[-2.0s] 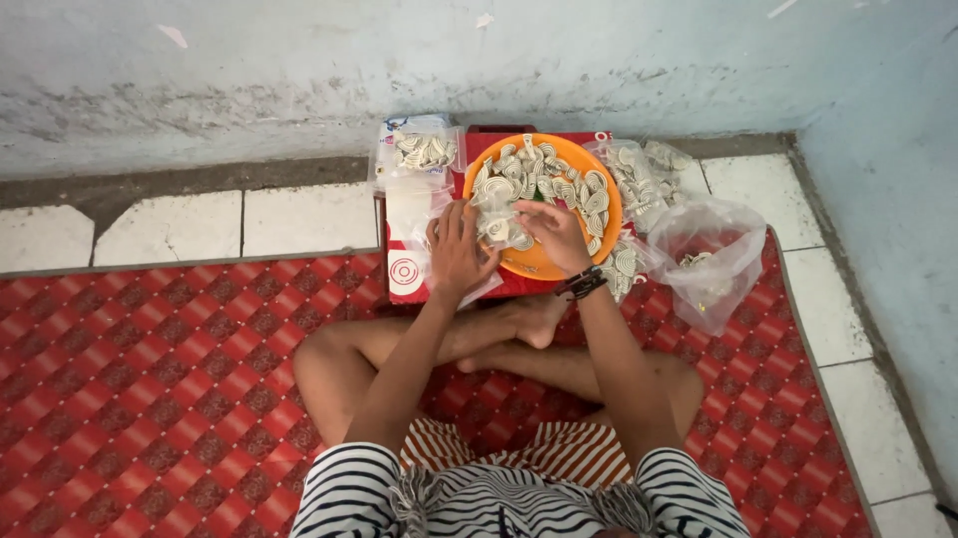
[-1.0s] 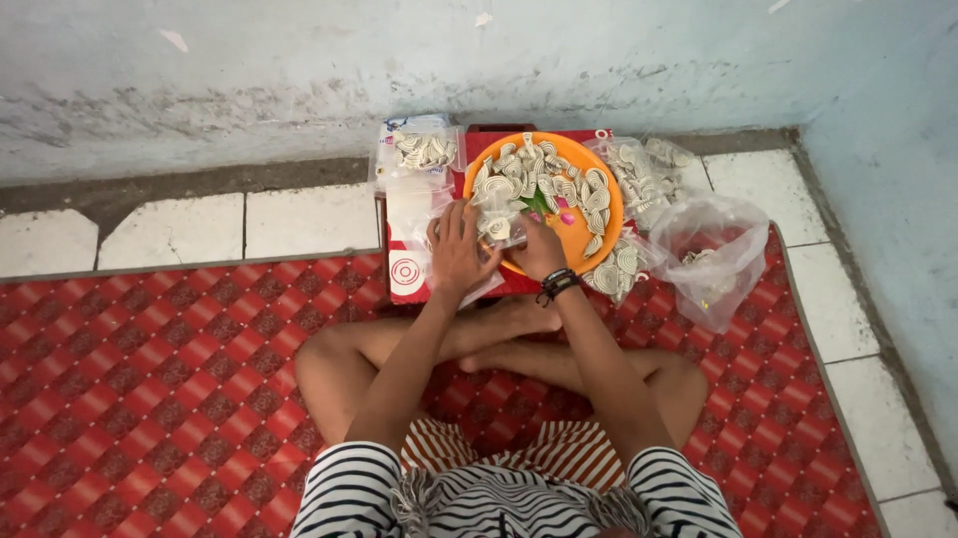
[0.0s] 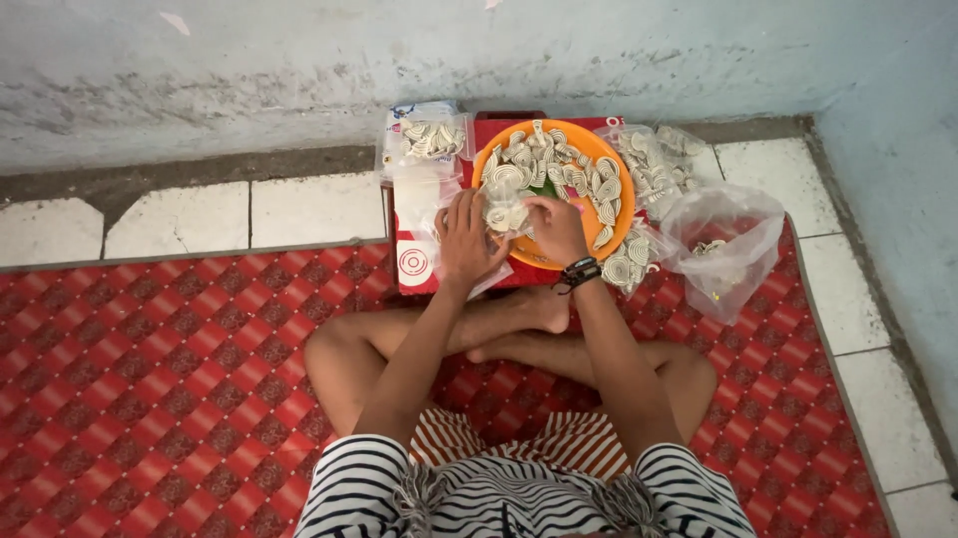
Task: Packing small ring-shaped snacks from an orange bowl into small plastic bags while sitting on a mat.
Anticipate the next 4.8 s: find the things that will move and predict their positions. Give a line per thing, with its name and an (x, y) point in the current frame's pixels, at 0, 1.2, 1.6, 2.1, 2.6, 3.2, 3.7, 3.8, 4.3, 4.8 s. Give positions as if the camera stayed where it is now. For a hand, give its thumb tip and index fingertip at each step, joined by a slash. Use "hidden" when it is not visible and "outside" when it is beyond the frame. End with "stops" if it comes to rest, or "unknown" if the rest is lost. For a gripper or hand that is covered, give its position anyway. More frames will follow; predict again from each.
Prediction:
right hand: (533, 213)/(522, 208) (514, 213)/(518, 241) (513, 212)/(524, 243) (525, 215)/(518, 228) (556, 192)/(560, 189) (533, 233)/(533, 221) (533, 236)/(533, 215) (525, 236)/(529, 214) (516, 233)/(523, 211) (516, 231)/(531, 208)

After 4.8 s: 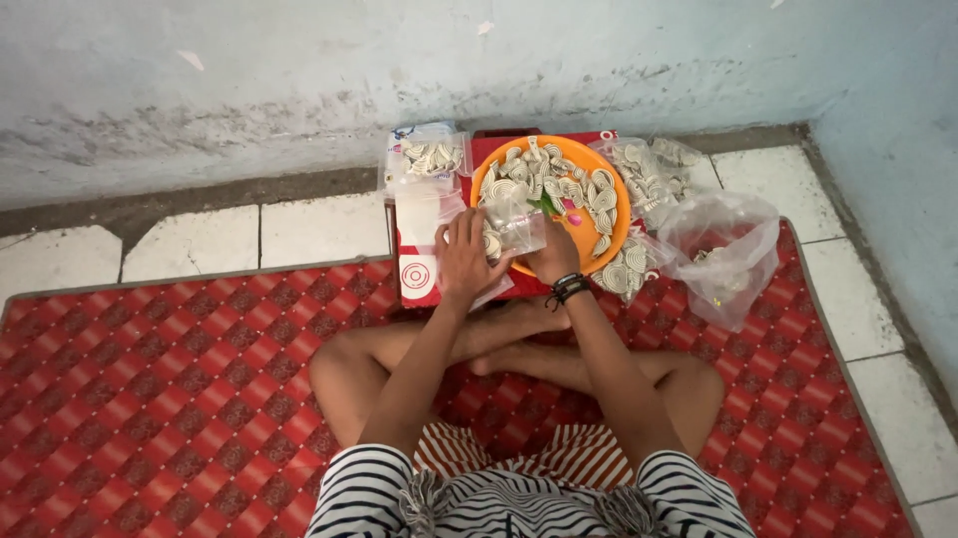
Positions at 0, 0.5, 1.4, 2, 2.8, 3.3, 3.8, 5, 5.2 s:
right hand: (515, 250)/(529, 228) (518, 255)/(525, 241) (534, 237)/(541, 211) (539, 217)/(544, 195) (508, 249)/(514, 242) (515, 247)/(524, 262) (573, 208)/(567, 217) (509, 249)/(526, 247) (514, 244)/(528, 249)

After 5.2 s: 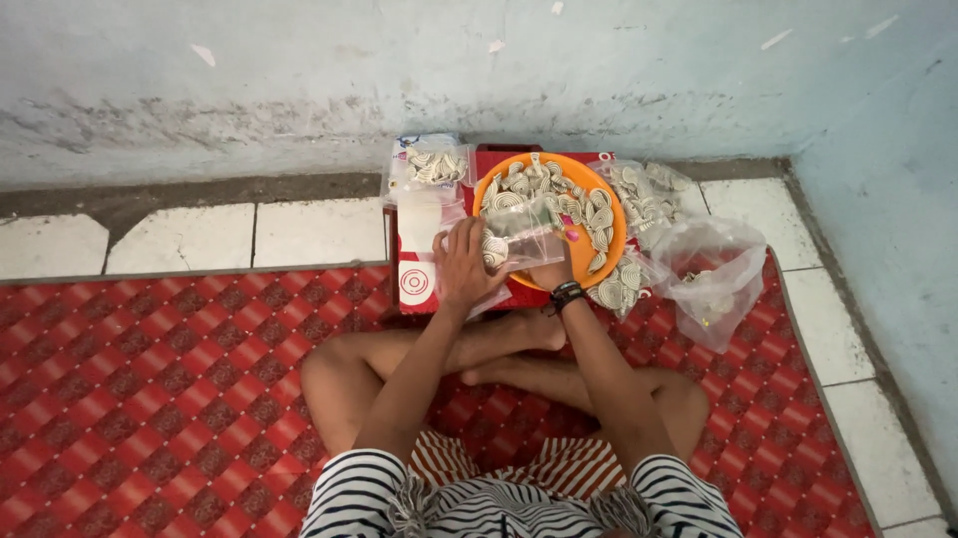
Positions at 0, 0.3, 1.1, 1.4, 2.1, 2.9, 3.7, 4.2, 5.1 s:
striped spiral snack: hidden hidden hidden hidden hidden (575, 214) (543, 228) hidden hidden
right hand: (514, 254)/(527, 260) (544, 233)/(553, 222) (553, 220)/(553, 217) (562, 212)/(556, 212) (551, 231)/(550, 218) (572, 215)/(582, 209) (549, 215)/(540, 243) (527, 212)/(524, 247) (516, 246)/(520, 263)

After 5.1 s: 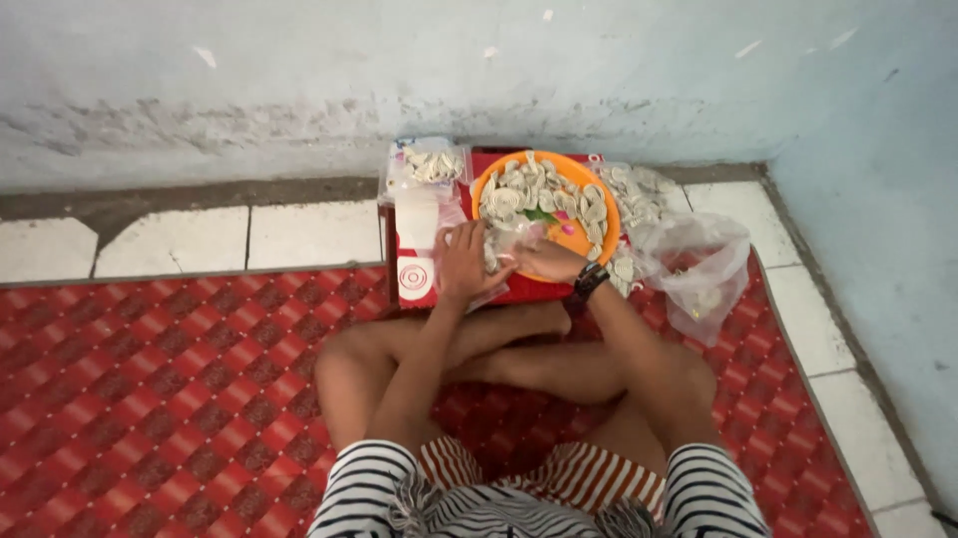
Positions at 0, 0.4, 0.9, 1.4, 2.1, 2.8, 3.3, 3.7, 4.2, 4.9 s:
small clear plastic bag: (509, 244) (510, 242) (518, 230) (516, 230) (515, 223) (532, 220) stops
left hand: (518, 266)/(486, 219) (523, 265)/(483, 218) (528, 269)/(482, 211) (526, 267)/(493, 211) (527, 251)/(485, 210) (528, 265)/(507, 213) stops
right hand: (513, 244)/(517, 262) (523, 242)/(531, 255) (543, 232)/(558, 248) (543, 211)/(532, 214) (575, 116)/(559, 147) (588, 215)/(585, 202) (583, 211)/(584, 204) (592, 195)/(590, 175) (582, 184)/(578, 169) (571, 193)/(572, 174)

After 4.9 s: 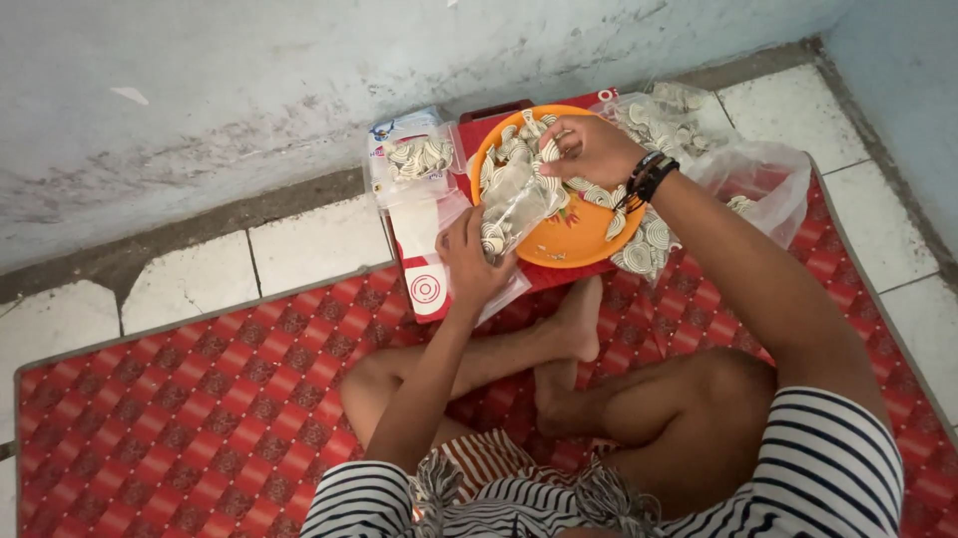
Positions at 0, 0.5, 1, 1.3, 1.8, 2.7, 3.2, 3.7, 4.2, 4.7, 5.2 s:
striped spiral snack: (549, 151) (544, 158) (533, 175) hidden hidden hidden hidden hidden hidden hidden hidden
left hand: (515, 250)/(485, 203) (516, 250)/(485, 204) (519, 248)/(486, 204) (517, 249)/(484, 202) (515, 248)/(478, 200) (515, 242)/(469, 205) (513, 242)/(465, 205) (512, 241)/(465, 207) (512, 240)/(469, 206) stops
right hand: (545, 173)/(546, 147) (544, 162)/(546, 145) (537, 172)/(545, 179) (522, 177)/(538, 194) (500, 206)/(516, 210) (553, 169)/(565, 175) (530, 214)/(546, 205) (546, 225)/(546, 211) (538, 235)/(543, 215) (551, 219)/(560, 218) (534, 244)/(553, 235)

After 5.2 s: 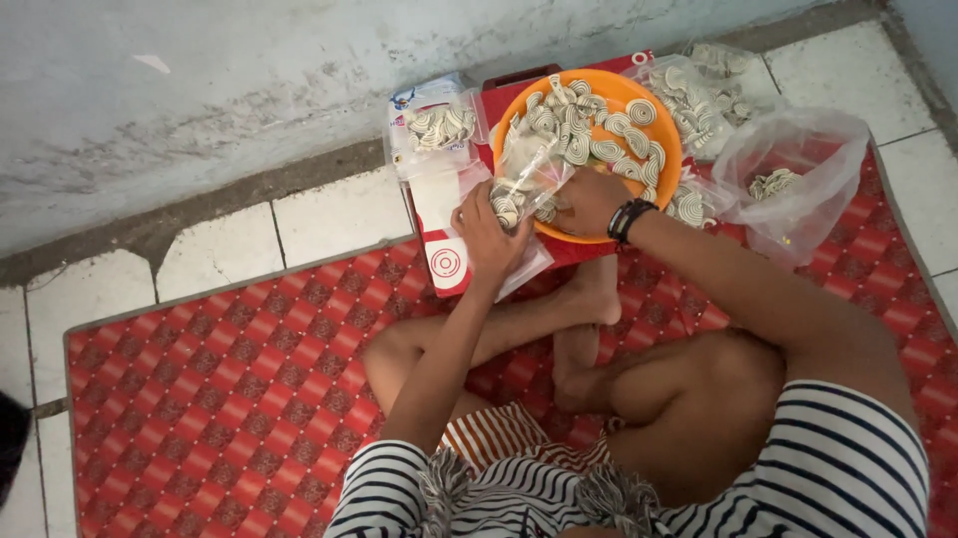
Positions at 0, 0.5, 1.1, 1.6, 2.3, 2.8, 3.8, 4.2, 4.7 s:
striped spiral snack: hidden hidden (544, 211) (546, 212) (547, 213) (570, 181) (561, 141) (556, 144) hidden
right hand: (555, 221)/(575, 212) (546, 214)/(551, 197) (556, 216)/(558, 198) (554, 219)/(551, 202) (562, 223)/(553, 208) (572, 194)/(575, 183) (573, 134)/(571, 135) (573, 144)/(568, 136) (577, 161)/(573, 139)

